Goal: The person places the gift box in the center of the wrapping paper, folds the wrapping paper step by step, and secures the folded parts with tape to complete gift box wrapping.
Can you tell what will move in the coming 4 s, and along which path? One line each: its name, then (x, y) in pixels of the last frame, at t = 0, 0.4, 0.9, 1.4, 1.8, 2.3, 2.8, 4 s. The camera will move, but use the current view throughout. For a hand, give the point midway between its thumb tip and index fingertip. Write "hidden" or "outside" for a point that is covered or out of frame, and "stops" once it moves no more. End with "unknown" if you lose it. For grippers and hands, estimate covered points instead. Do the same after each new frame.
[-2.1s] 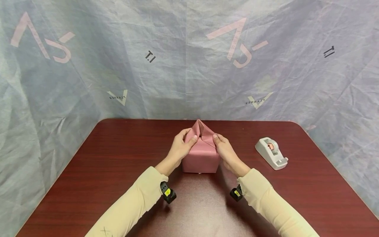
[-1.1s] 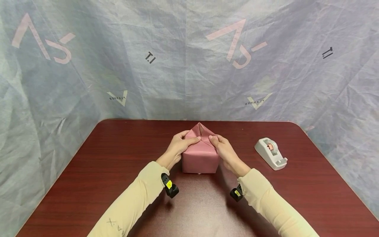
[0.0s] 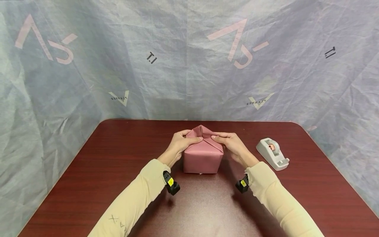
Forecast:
left hand: (200, 136) (196, 132) (194, 132) (196, 133) (198, 135) (196, 137) (199, 140) (201, 151)

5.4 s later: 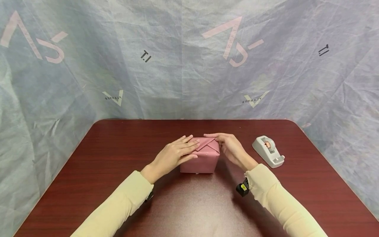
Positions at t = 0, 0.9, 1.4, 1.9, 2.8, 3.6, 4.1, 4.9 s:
left hand: (197, 152) (198, 153) (197, 152) (184, 137) (185, 136) (188, 140) (192, 148) (194, 155)

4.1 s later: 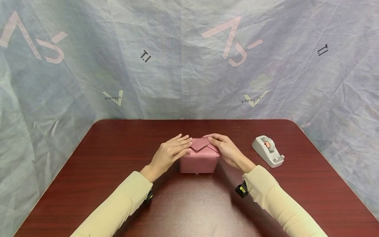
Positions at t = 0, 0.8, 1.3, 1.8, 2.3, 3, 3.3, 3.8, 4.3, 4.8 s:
left hand: (192, 148) (194, 154) stops
right hand: (206, 138) (206, 138) (208, 138) (209, 136) (224, 132) (277, 145) (279, 156) stops

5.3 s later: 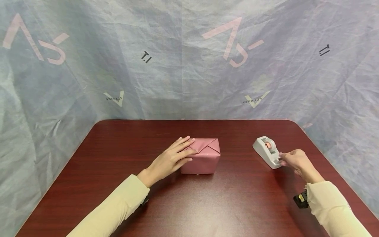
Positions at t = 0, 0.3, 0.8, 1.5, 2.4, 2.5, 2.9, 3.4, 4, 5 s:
piece of clear tape: (280, 157) (282, 159) (282, 160) (282, 162) (286, 159) (280, 156) (254, 144) (207, 149) (200, 151) (199, 151)

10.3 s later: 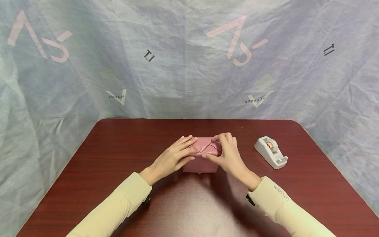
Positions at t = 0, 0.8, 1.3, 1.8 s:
left hand: (195, 156) (195, 156) (187, 136) (190, 146)

